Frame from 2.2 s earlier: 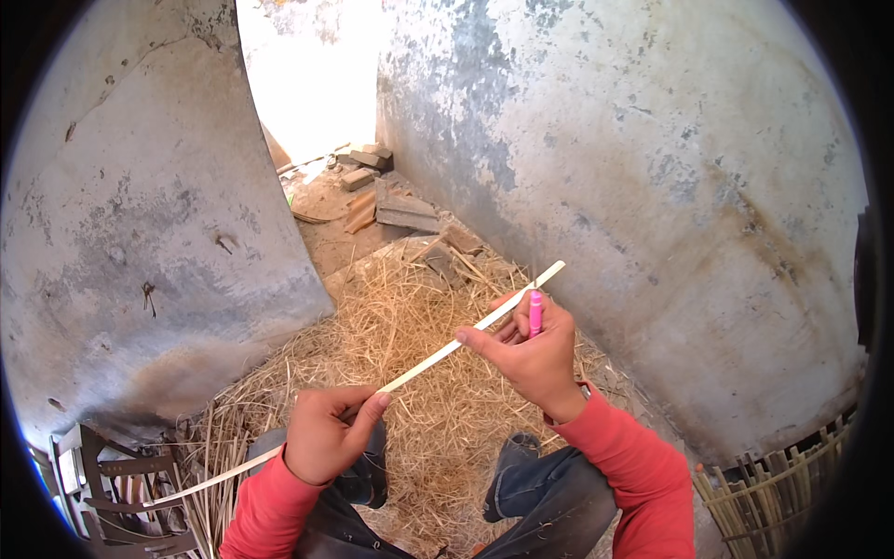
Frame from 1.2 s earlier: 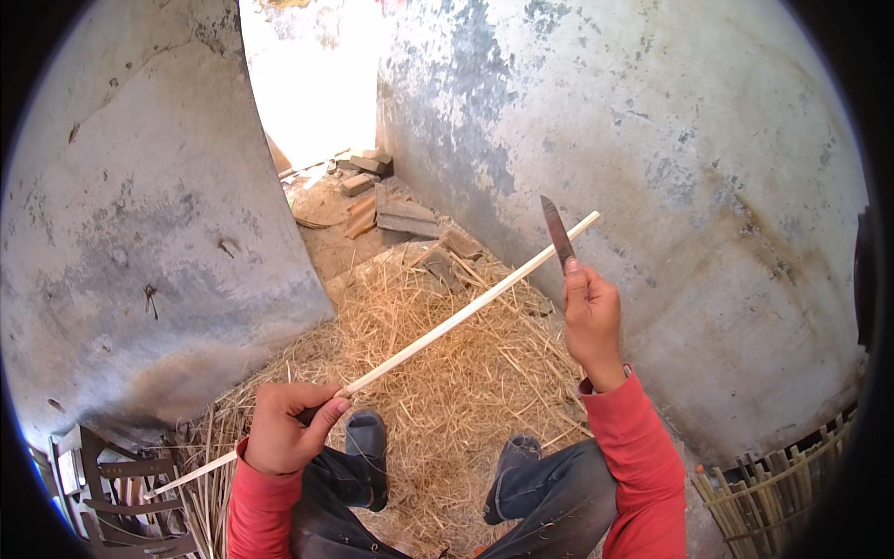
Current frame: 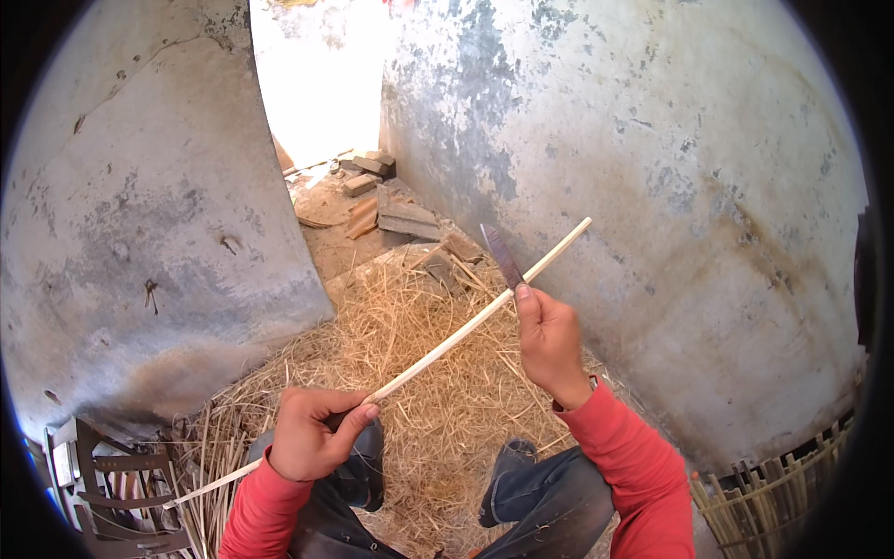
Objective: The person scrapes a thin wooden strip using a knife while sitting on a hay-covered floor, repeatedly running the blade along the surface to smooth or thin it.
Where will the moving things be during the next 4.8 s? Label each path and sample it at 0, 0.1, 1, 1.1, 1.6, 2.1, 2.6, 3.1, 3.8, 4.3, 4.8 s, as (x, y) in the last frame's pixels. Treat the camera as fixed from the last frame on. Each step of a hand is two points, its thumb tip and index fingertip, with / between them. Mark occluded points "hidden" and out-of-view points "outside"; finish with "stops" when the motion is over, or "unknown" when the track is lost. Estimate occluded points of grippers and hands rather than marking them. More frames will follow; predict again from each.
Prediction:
thin pale wooden strip: (395, 383) (392, 383) (396, 369) (388, 368) (395, 371) (395, 366) (394, 369) (397, 373) (398, 376) (399, 362) (401, 380)
knife with pink handle: (514, 279) (498, 288) (433, 325) (492, 276) (512, 266) (450, 313) (448, 309) (468, 303) (546, 249) (410, 350) (541, 254)
left hand: (372, 410)/(369, 402) (369, 410)/(367, 404) (378, 400)/(376, 395) (372, 397)/(369, 392) (377, 401)/(372, 390) (376, 396)/(372, 386) (373, 394)/(373, 393) (374, 397)/(378, 409) (374, 397)/(381, 412) (381, 387)/(390, 401) (380, 401)/(385, 414)
right hand: (518, 289)/(518, 318) (506, 297)/(506, 326) (441, 331)/(447, 357) (498, 281)/(491, 302) (519, 274)/(519, 307) (460, 323)/(470, 346) (454, 317)/(458, 334) (474, 311)/(480, 333) (548, 257)/(548, 286) (415, 359)/(428, 374) (545, 258)/(545, 287)

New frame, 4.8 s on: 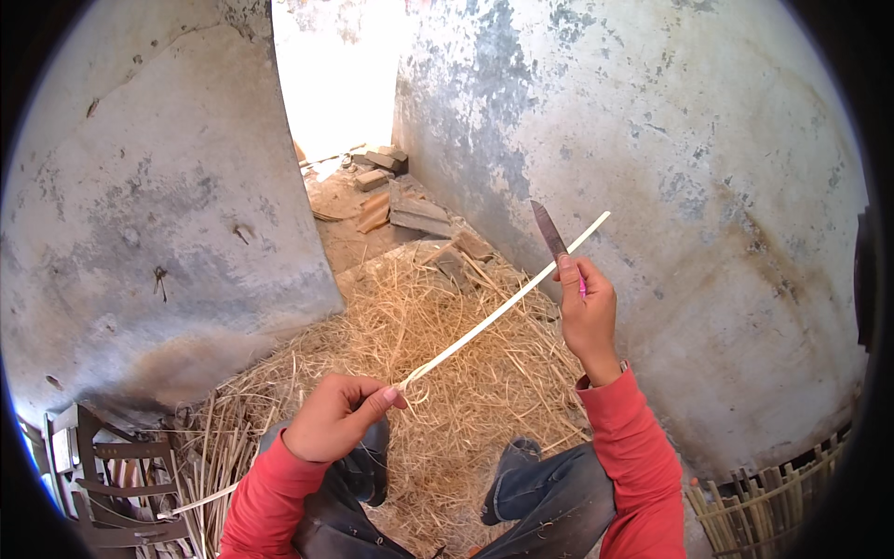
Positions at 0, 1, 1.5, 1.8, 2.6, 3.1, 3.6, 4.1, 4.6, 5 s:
thin pale wooden strip: (418, 373) (417, 356) (426, 354) (425, 353) (428, 346) (427, 368) (387, 328) (413, 345) (419, 346) (423, 352)
knife with pink handle: (560, 253) (521, 270) (446, 323) (443, 328) (460, 323) (448, 340) (459, 338) (488, 300) (454, 326) (432, 342)
left hand: (396, 394)/(400, 408) (398, 383)/(405, 370) (409, 378)/(412, 379) (408, 384)/(410, 380) (408, 374)/(407, 362) (421, 381)/(418, 372) (375, 352)/(372, 346) (398, 367)/(397, 363) (407, 365)/(402, 361) (414, 368)/(406, 364)
right hand: (564, 257)/(562, 286) (524, 280)/(528, 315) (452, 329)/(463, 351) (447, 335)/(459, 360) (438, 343)/(446, 354) (431, 363)/(440, 375) (441, 378)/(456, 385) (491, 314)/(496, 339) (462, 331)/(468, 357) (441, 348)/(450, 369)

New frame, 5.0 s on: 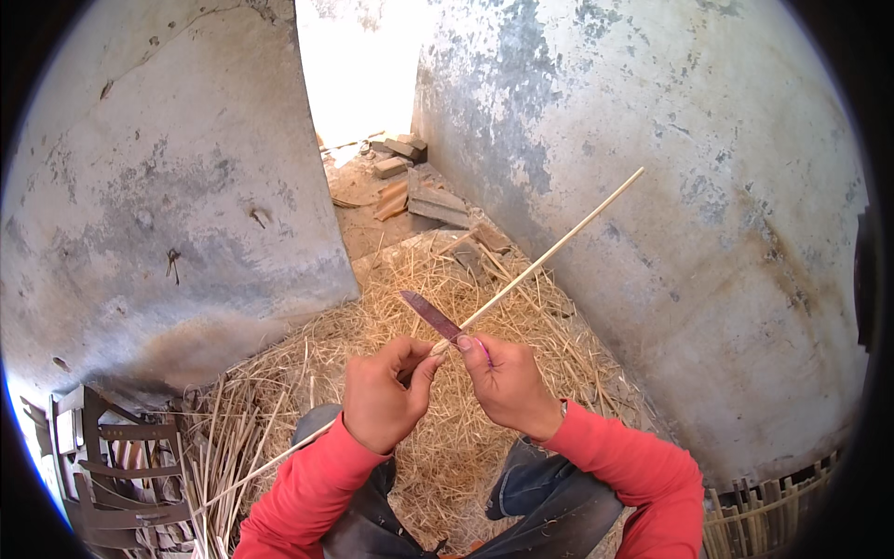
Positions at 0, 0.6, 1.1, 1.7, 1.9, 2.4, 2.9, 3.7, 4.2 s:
thin pale wooden strip: (444, 344) (445, 343) (450, 357) (420, 342) (434, 351) (446, 342) (448, 349) (445, 346) (453, 341)
knife with pink handle: (454, 334) (478, 324) (465, 340) (570, 268) (589, 263) (465, 334) (565, 263) (454, 336) (480, 322)
left hand: (434, 360)/(426, 355) (428, 360)/(424, 352) (440, 370)/(435, 365) (407, 358)/(400, 352) (419, 369)/(414, 361) (433, 364)/(425, 354) (437, 367)/(428, 360) (434, 364)/(425, 359) (439, 358)/(439, 349)
right hand: (463, 340)/(470, 362) (462, 339)/(467, 359) (456, 359)/(468, 362) (572, 276)/(566, 308) (587, 270)/(579, 303) (470, 343)/(484, 366) (564, 273)/(556, 301) (462, 342)/(467, 383) (454, 348)/(454, 350)

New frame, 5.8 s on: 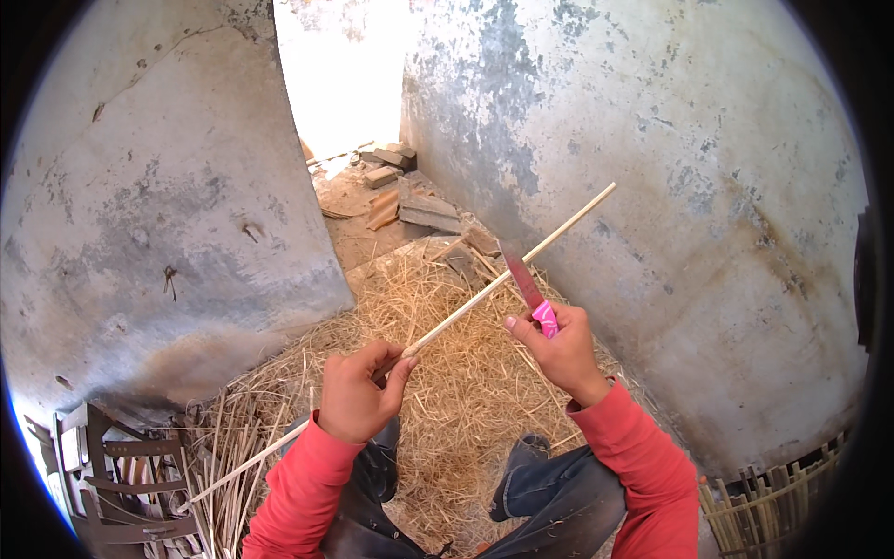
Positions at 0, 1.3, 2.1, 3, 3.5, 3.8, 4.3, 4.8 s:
thin pale wooden strip: (416, 345) (432, 351) (436, 346) (443, 350) (441, 350) (445, 350) (423, 345) (422, 351)
knife with pink handle: (534, 298) (562, 270) (473, 327) (524, 290) (565, 277) (538, 288) (465, 346) (491, 332)
left hand: (410, 361)/(400, 360) (421, 363)/(415, 365) (422, 364)/(415, 363) (424, 366)/(417, 363) (418, 372)/(415, 364) (421, 372)/(421, 364) (408, 366)/(401, 367) (404, 369)/(399, 368)
right hand: (511, 323)/(513, 324) (561, 279)/(560, 311) (476, 337)/(488, 362) (506, 302)/(510, 333) (542, 289)/(544, 313) (521, 304)/(532, 327) (457, 371)/(477, 370) (481, 355)/(502, 359)

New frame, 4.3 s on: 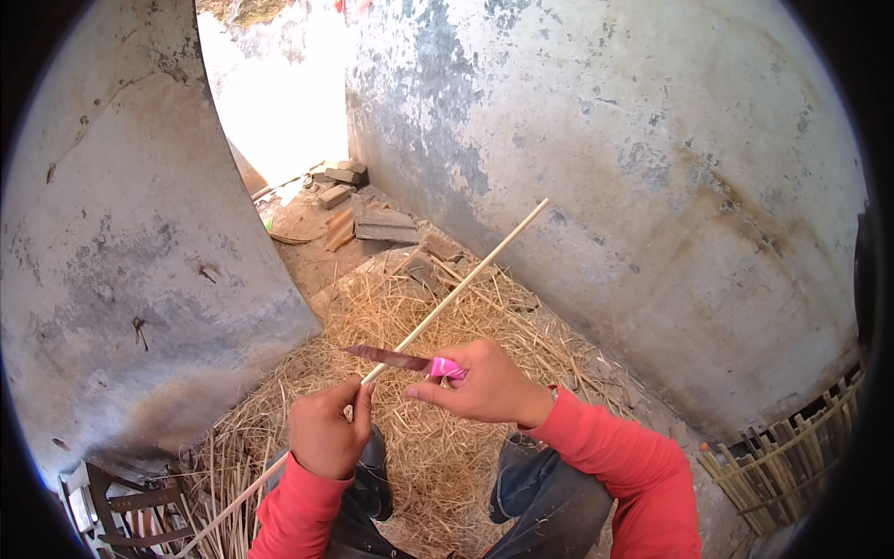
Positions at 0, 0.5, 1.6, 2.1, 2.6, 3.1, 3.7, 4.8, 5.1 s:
thin pale wooden strip: (380, 368) (380, 374) (383, 377) (393, 373) (395, 373) (397, 373) (397, 377) (396, 374) (392, 366)
knife with pink handle: (419, 365) (445, 346) (477, 300) (486, 289) (428, 347) (441, 326) (483, 288) (447, 327) (408, 383)
right hand: (414, 391)/(436, 386) (437, 371)/(461, 371) (475, 312)/(476, 329) (489, 298)/(496, 331) (435, 355)/(453, 376) (447, 335)/(461, 360) (486, 299)/(493, 327) (425, 355)/(444, 373) (411, 392)/(434, 396)

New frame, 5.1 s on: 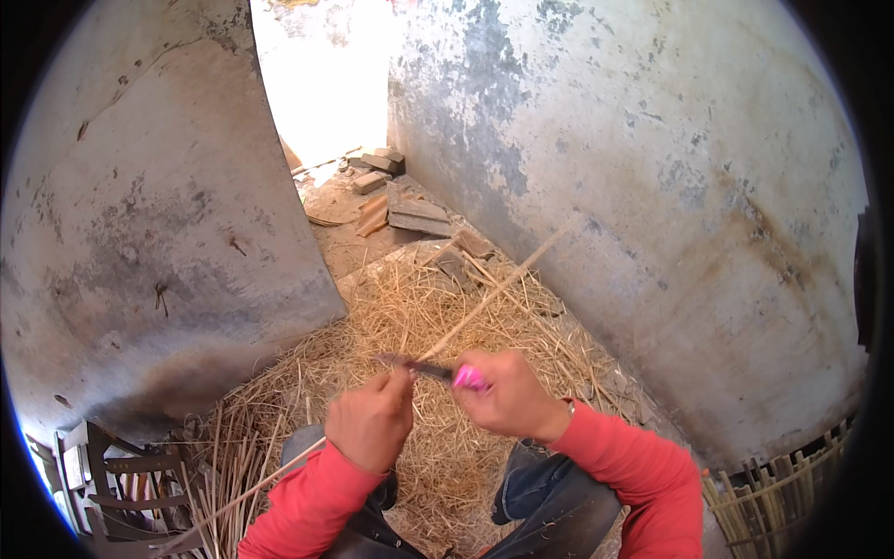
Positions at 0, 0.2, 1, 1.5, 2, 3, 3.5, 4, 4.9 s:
thin pale wooden strip: (426, 355) (406, 349) (431, 365) (437, 358) (423, 355) (429, 360) (426, 354) stops
knife with pink handle: (441, 373) (424, 392) (473, 320) (427, 372) (493, 305) (457, 329) (476, 323) (460, 331) (447, 336)
left hand: (410, 388)/(408, 379) (393, 371)/(383, 379) (414, 384)/(416, 396) (415, 385)/(420, 398) (406, 379)/(401, 381) (417, 381)/(412, 378) (411, 373)/(407, 375) (410, 374)/(405, 369) (413, 382)/(408, 383)
right hand: (444, 383)/(466, 388) (425, 414)/(448, 407) (481, 326)/(487, 351) (431, 375)/(441, 409) (498, 313)/(494, 340) (465, 332)/(469, 371) (483, 328)/(487, 355) (458, 346)/(474, 356) (456, 348)/(468, 345)

